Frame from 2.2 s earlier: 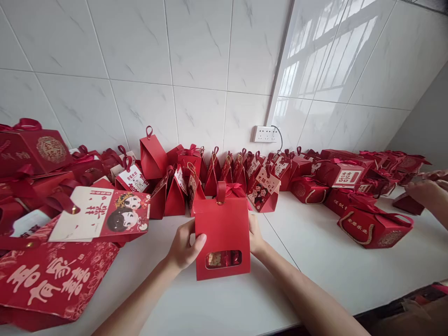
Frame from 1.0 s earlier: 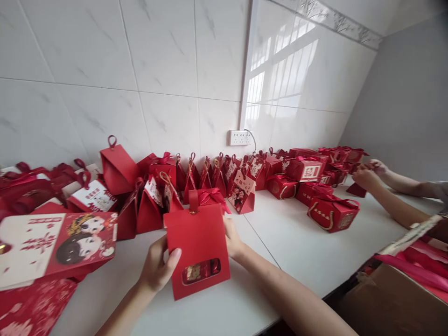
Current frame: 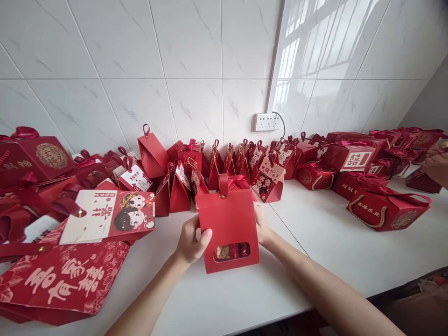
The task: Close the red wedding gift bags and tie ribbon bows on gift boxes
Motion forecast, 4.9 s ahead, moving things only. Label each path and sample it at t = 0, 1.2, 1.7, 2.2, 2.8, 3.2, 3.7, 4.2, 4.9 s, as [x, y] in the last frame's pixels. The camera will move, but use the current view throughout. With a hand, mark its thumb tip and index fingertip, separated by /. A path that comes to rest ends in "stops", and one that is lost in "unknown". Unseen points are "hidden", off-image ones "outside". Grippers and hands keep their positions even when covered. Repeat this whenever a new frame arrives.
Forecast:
red gift bag with clear window and strap handle: [228, 231] [227, 231] [228, 231] [227, 231] [228, 231] [228, 231] [230, 232] [222, 240] [222, 240]
left hand: [212, 226]/[206, 234] [213, 226]/[209, 232] [212, 227]/[208, 233] [211, 227]/[210, 232] [212, 226]/[208, 234] [212, 227]/[208, 234] [217, 234]/[216, 232] [211, 216]/[214, 217] [215, 217]/[222, 208]
right hand: [237, 213]/[244, 219] [237, 214]/[244, 219] [238, 214]/[244, 220] [238, 214]/[244, 220] [237, 214]/[244, 219] [237, 214]/[243, 220] [245, 203]/[243, 199] [231, 218]/[228, 217] [231, 219]/[227, 222]

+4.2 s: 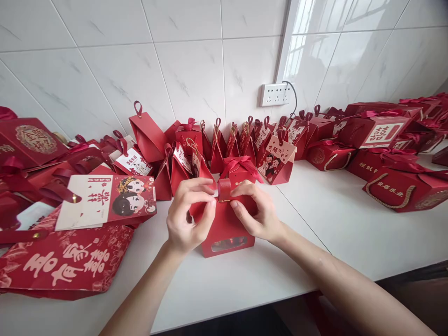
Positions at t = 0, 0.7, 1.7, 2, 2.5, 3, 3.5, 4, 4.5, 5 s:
left hand: [213, 199]/[216, 201] [216, 201]/[224, 191] stops
right hand: [234, 202]/[231, 201] [235, 203]/[230, 206] [230, 198]/[235, 200] [228, 199]/[238, 201] [234, 197]/[238, 202] stops

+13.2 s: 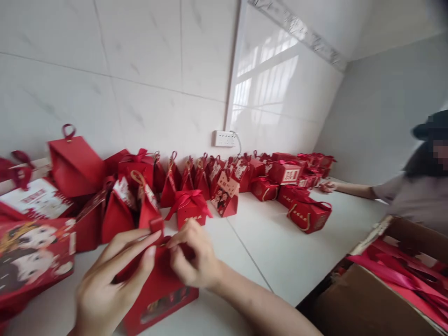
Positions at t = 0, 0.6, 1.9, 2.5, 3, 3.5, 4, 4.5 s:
right hand: [176, 247]/[170, 254] [175, 248]/[173, 243] [174, 241]/[172, 247] stops

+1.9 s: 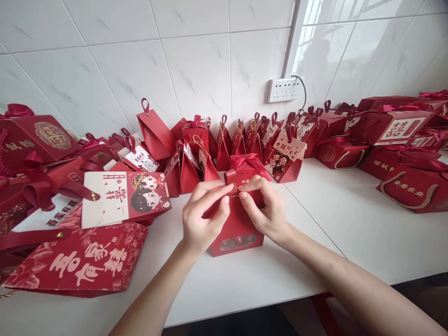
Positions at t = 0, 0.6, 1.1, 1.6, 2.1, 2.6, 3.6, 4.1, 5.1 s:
red gift bag with clear window and strap handle: [235, 224] [235, 224] [236, 224] [235, 225] [235, 224] [236, 224] [240, 239] stops
left hand: [225, 195]/[233, 186] [224, 194]/[233, 186] [225, 194]/[234, 186] [225, 194]/[234, 186] [224, 195]/[233, 187] [224, 195]/[233, 186] [218, 193]/[224, 174] [212, 201]/[225, 180] [210, 200]/[223, 180]

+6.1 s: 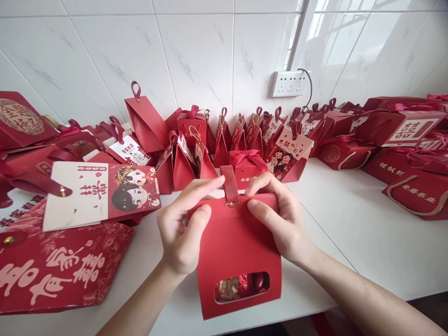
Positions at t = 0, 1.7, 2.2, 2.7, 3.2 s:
red gift bag with clear window and strap handle: [239, 251] hidden hidden outside outside
left hand: [206, 202]/[225, 180] outside/[393, 322] unknown
right hand: [250, 199]/[251, 202] [366, 143]/[341, 167] unknown

